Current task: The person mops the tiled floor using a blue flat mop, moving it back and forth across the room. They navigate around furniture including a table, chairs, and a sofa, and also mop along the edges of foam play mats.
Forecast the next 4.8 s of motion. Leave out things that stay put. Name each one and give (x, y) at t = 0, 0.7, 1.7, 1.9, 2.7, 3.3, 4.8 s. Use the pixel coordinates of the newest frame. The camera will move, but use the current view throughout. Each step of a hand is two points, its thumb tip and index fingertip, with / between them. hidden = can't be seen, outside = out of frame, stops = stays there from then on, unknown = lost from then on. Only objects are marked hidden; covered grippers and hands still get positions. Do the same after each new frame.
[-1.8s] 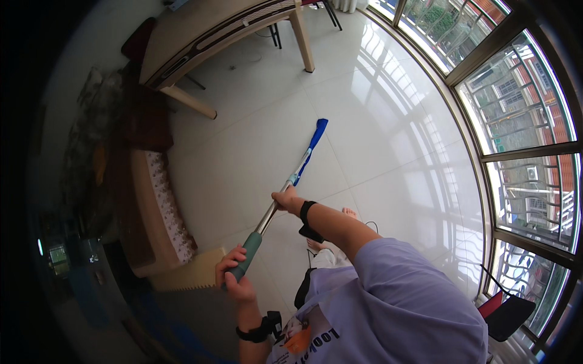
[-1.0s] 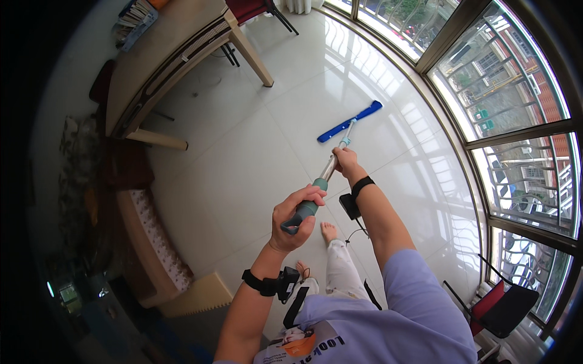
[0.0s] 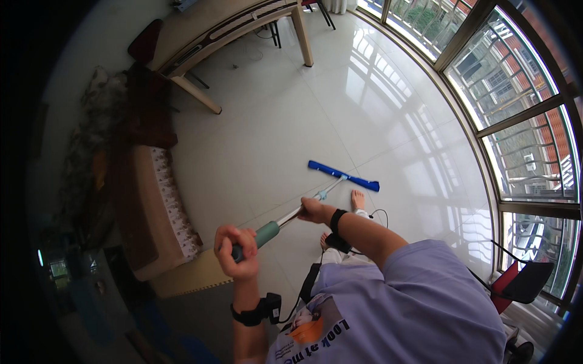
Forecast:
blue flat mop with green-grip metal handle: (299, 210) (286, 237) (434, 157) (449, 161) (383, 233) (305, 286) (464, 263)
left hand: (223, 239)/(237, 232) (212, 298)/(216, 290) (442, 176)/(451, 164) (451, 172)/(460, 164) (341, 257)/(365, 250) (248, 344)/(266, 333) (461, 282)/(465, 285)
right hand: (300, 199)/(297, 206) (275, 229)/(275, 230) (412, 148)/(411, 154) (430, 155)/(429, 157) (371, 215)/(366, 220) (293, 259)/(290, 260) (452, 245)/(449, 246)

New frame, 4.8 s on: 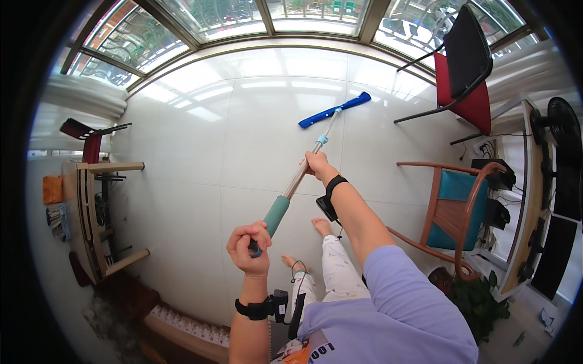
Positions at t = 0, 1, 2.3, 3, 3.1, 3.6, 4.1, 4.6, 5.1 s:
blue flat mop with green-grip metal handle: (304, 168) (262, 303) (366, 278) (366, 300) (353, 306) (350, 279) (390, 249) (371, 266) (326, 324)
left hand: (244, 236)/(255, 231) (204, 360)/(213, 362) (320, 344)/(331, 342) outside outside (338, 361)/(345, 360) (381, 321)/(392, 322) (366, 345)/(377, 347) outside
right hand: (305, 154)/(305, 157) (267, 268)/(265, 272) (358, 245)/(356, 249) (354, 263)/(355, 265) (341, 267)/(340, 268) (334, 244)/(336, 241) (381, 215)/(382, 210) (359, 233)/(360, 226) (326, 285)/(325, 282)

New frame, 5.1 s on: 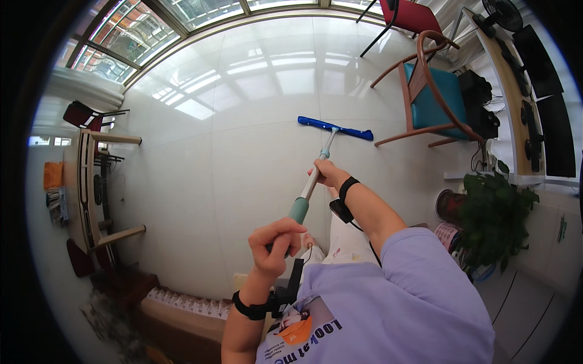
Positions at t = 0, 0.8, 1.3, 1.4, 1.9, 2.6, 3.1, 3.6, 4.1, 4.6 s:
blue flat mop with green-grip metal handle: (315, 172) (283, 269) (361, 233) (369, 229) (409, 214) (431, 228) (419, 240) (386, 271) (322, 299) (319, 303)
left hand: (287, 232)/(302, 230) (221, 342)/(236, 329) (309, 308)/(320, 298) (321, 302)/(330, 291) (388, 273)/(398, 265) (432, 268)/(442, 263) (417, 282)/(432, 268) (366, 327)/(382, 316) outside outside
right hand: (314, 162)/(314, 164) (276, 241)/(277, 243) (344, 213)/(354, 207) (354, 210)/(364, 203) (392, 196)/(397, 191) (413, 210)/(417, 209) (400, 219)/(400, 219) (375, 243)/(370, 247) (318, 258)/(308, 264) (311, 262)/(311, 263)

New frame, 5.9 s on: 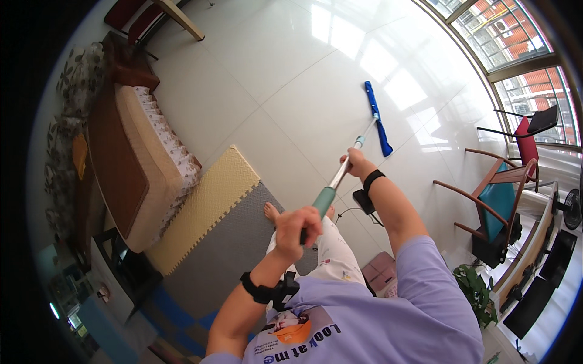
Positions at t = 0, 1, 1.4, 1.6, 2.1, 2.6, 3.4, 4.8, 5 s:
blue flat mop with green-grip metal handle: (346, 164) (220, 221) (269, 160) (300, 126) (282, 90) (225, 111) (194, 169) (180, 131) (170, 157)
left hand: (302, 214)/(316, 229) (120, 260)/(141, 279) (175, 184)/(191, 208) (218, 120)/(228, 148) (208, 72)/(212, 88) (141, 137)/(154, 151) (99, 215)/(111, 226) (120, 178)/(136, 176) (118, 211)/(131, 202)
right hand: (349, 151)/(346, 153) (248, 196)/(248, 198) (297, 144)/(298, 146) (325, 124)/(326, 128) (308, 100)/(310, 103) (254, 116)/(251, 120) (227, 161)/(227, 165) (207, 128)/(211, 132) (194, 152)/(199, 156)

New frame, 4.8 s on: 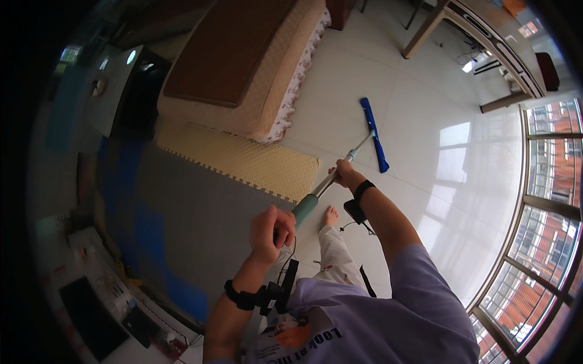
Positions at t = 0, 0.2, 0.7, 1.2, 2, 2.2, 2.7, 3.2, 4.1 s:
blue flat mop with green-grip metal handle: (333, 175) (302, 177) (277, 201) (286, 213) (306, 219) (286, 233) (268, 239) (258, 176) (282, 213)
left hand: (268, 207)/(288, 233) (229, 228)/(258, 246) (187, 265)/(209, 280) (183, 274)/(203, 286) (192, 220)/(213, 248) (177, 229)/(194, 254) (168, 223)/(175, 244) (175, 228)/(178, 235) (196, 232)/(197, 255)
right hand: (337, 162)/(334, 165) (306, 161)/(305, 165) (277, 187)/(283, 186) (296, 188)/(283, 200) (305, 199)/(304, 199) (296, 209)/(296, 209) (284, 217)/(287, 212) (278, 161)/(287, 158) (301, 197)/(307, 196)

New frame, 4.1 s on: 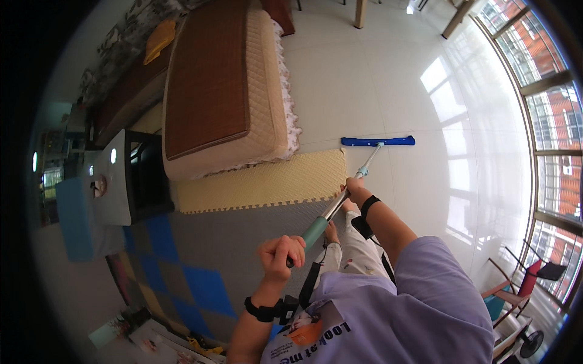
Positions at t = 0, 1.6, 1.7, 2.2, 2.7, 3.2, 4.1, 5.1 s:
blue flat mop with green-grip metal handle: (345, 194) (337, 122) (329, 129) (319, 166) (355, 228) (344, 263) (345, 273) (395, 309)
left hand: (283, 236)/(292, 261) (307, 145)/(310, 160) (297, 159)/(301, 177) (249, 200)/(265, 227) (301, 254)/(297, 282) (297, 275)/(290, 299) (265, 320)/(272, 333) (379, 338)/(363, 346)
right hand: (348, 181)/(353, 178) (342, 120)/(344, 121) (332, 126)/(334, 127) (326, 155)/(325, 158) (346, 209)/(348, 205) (338, 242)/(339, 236) (339, 244)/(345, 244) (389, 283)/(386, 282)

